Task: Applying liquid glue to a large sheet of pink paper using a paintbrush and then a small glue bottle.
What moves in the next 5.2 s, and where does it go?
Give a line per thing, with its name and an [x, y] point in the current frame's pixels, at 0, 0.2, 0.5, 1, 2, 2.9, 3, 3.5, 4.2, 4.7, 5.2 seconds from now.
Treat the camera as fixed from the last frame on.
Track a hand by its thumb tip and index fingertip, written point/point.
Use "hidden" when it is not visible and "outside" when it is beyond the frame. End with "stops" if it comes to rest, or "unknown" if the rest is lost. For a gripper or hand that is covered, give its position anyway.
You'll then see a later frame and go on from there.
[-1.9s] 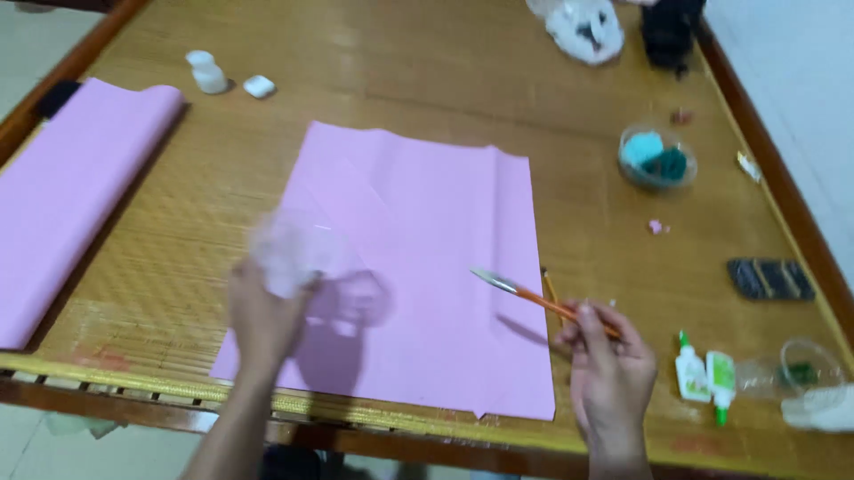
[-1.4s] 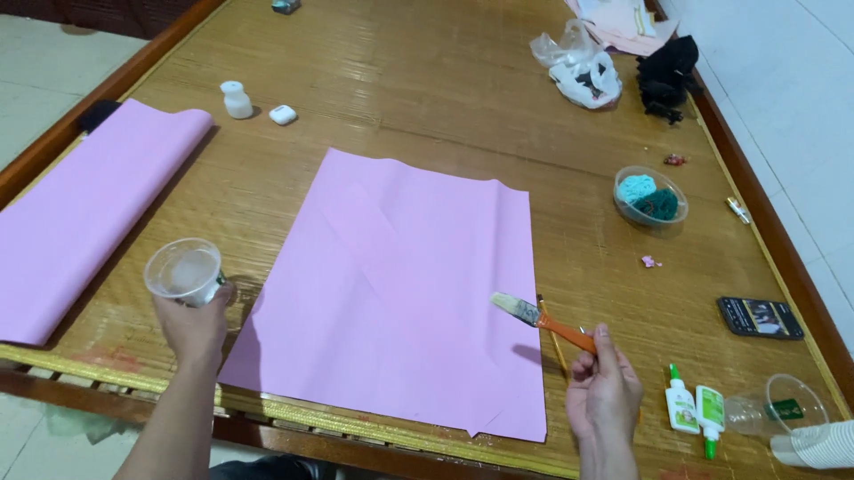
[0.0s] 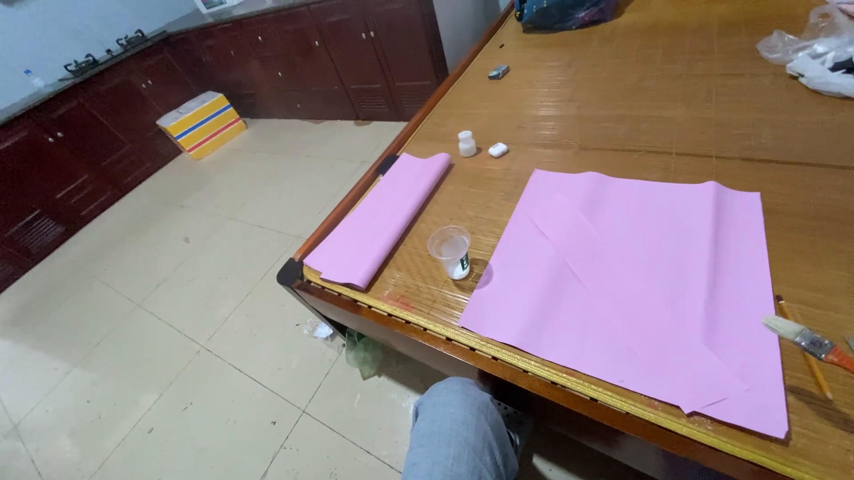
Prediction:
orange-handled paintbrush: hidden hidden hidden [848, 361] [781, 348] [708, 347] [705, 347] [699, 346] [737, 340] [765, 342] [729, 335]
pink paper strip: [622, 293] [622, 293] [622, 293] [622, 293] [597, 283] [595, 285] [595, 287] [598, 286] [594, 282] stops

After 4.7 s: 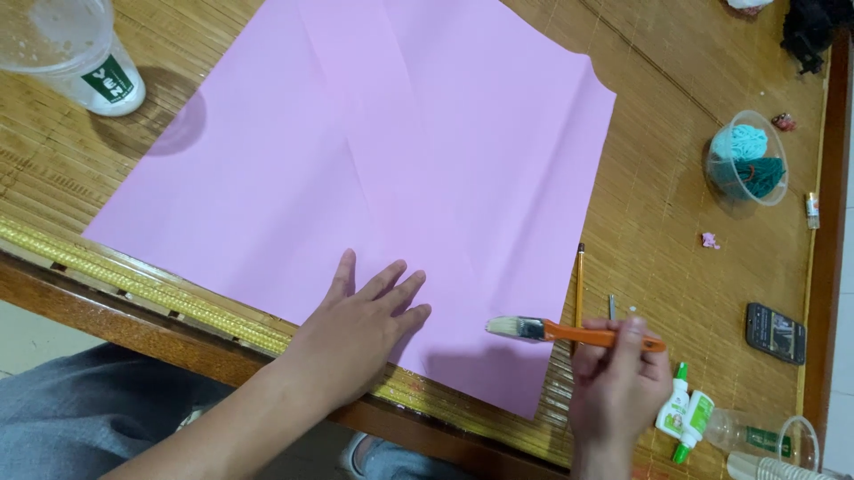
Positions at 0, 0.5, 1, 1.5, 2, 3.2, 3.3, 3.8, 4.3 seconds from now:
orange-handled paintbrush: [568, 333] [541, 324] [524, 325] [531, 343] [550, 347] [501, 339] [488, 339] [517, 350] [504, 365]
pink paper strip: [398, 160] [391, 156] [392, 157] [391, 151] [389, 148] [391, 145] stops
left hand: [373, 342]/[424, 305] [369, 328]/[416, 286] [374, 328]/[416, 286] [363, 331]/[417, 285] [360, 333]/[416, 284] [375, 336]/[416, 283] [375, 333]/[414, 280] [374, 325]/[412, 274] [367, 318]/[415, 260]
right hand: [635, 321]/[609, 332] [595, 339]/[580, 330] [564, 338]/[545, 333] [570, 346]/[544, 348] [592, 357]/[575, 357] [536, 355]/[519, 350] [518, 354]/[496, 346] [558, 362]/[540, 362] [542, 373]/[516, 375]

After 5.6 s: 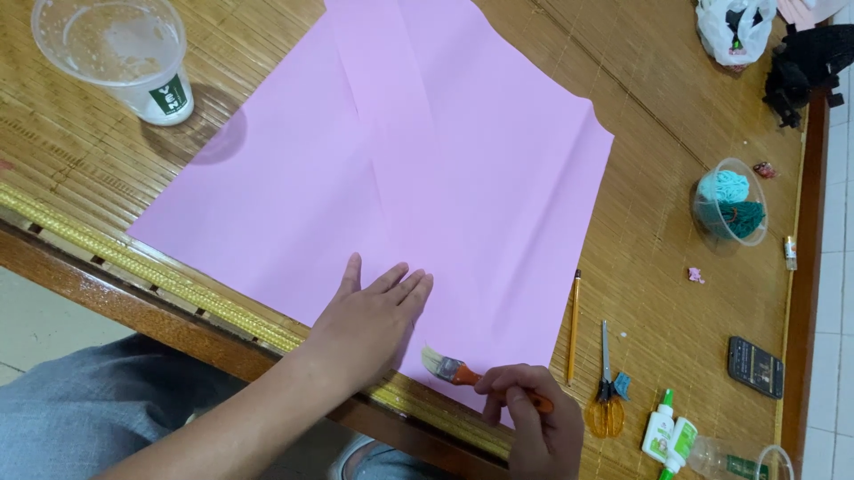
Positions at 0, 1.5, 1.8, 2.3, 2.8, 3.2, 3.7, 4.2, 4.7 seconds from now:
orange-handled paintbrush: [480, 381] [515, 359] [525, 354] [522, 369] [497, 377] [501, 376] [529, 374] [540, 385] [535, 383]
left hand: [380, 328]/[427, 277] [375, 329]/[422, 287] [376, 328]/[423, 287] [379, 329]/[422, 287] [375, 332]/[422, 286] [376, 337]/[422, 287] [367, 332]/[426, 291] stops
right hand: [512, 388]/[494, 391] [564, 347]/[533, 355] [569, 345]/[534, 360] [576, 353]/[543, 361] [544, 357]/[515, 371] [543, 355]/[511, 370] [565, 358]/[530, 365] [563, 366]/[534, 371] [559, 368]/[529, 373]

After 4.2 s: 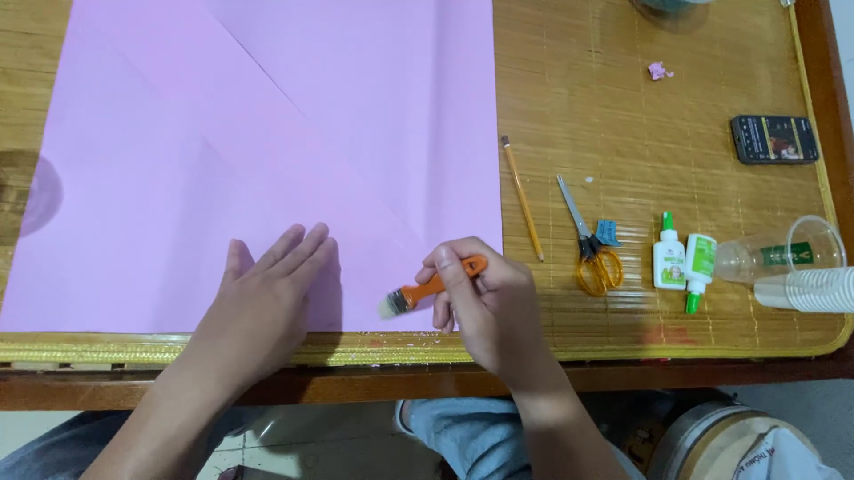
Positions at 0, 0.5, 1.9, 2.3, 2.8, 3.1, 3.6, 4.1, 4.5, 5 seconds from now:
orange-handled paintbrush: [430, 287] [419, 288] [457, 272] [440, 282] [427, 291] [464, 265] [486, 248] [480, 247] [473, 249] [478, 243]
right hand: [442, 256]/[424, 274] [434, 261]/[416, 279] [470, 246]/[454, 261] [453, 255]/[435, 273] [437, 260]/[420, 281] [480, 235]/[464, 252] [507, 217]/[485, 238] [511, 217]/[487, 235] [494, 224]/[473, 237] [501, 221]/[477, 236]

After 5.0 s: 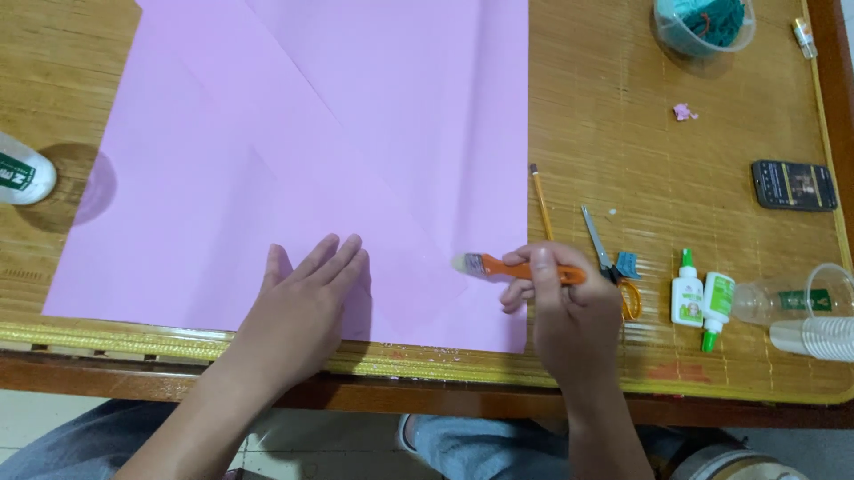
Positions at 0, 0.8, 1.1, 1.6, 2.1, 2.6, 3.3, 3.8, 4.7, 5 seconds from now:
orange-handled paintbrush: [514, 269] [514, 281] [502, 286] [496, 295] [451, 314] [485, 286] [473, 282] [479, 273] [464, 299] [456, 283]
right hand: [539, 250]/[512, 262] [538, 260]/[513, 273] [525, 264]/[497, 280] [522, 268]/[494, 288] [478, 282]/[452, 308] [517, 259]/[492, 278] [506, 262]/[477, 277] [510, 260]/[484, 270] [501, 269]/[474, 288] [494, 264]/[471, 273]

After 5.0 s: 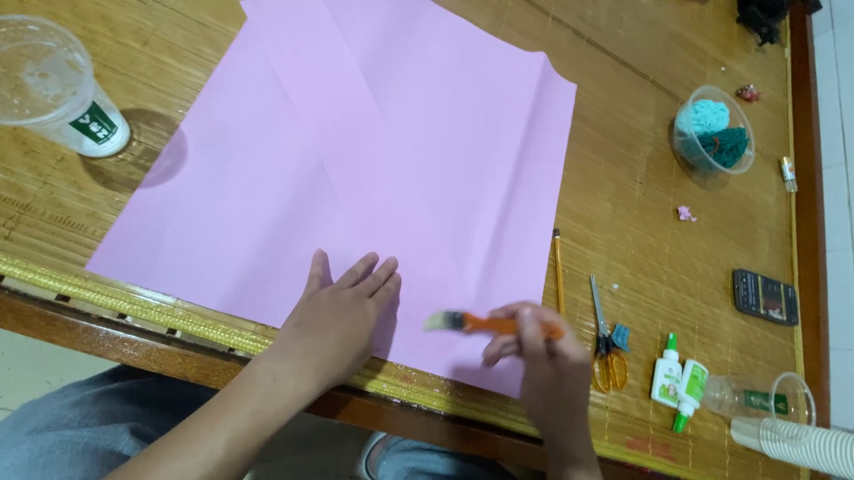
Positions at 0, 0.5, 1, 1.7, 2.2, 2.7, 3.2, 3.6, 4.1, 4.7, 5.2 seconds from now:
orange-handled paintbrush: [490, 324] [515, 313] [496, 308] [507, 307] [479, 330] [471, 336] [485, 336] [511, 331] [495, 308] [503, 311] [473, 310]
left hand: [347, 325]/[396, 275] [353, 326]/[396, 277] [355, 323]/[398, 277] [353, 322]/[396, 276] [336, 316]/[396, 255] [331, 317]/[394, 255] [332, 318]/[393, 256] [338, 315]/[395, 258] stops
right hand: [530, 316]/[503, 318] [555, 311]/[525, 310] [533, 308]/[504, 306] [544, 309]/[515, 305] [516, 320]/[487, 323] [508, 324]/[481, 327] [529, 324]/[499, 330] [552, 316]/[523, 326] [541, 313]/[511, 307] [543, 309]/[515, 306] [515, 312]/[488, 306]

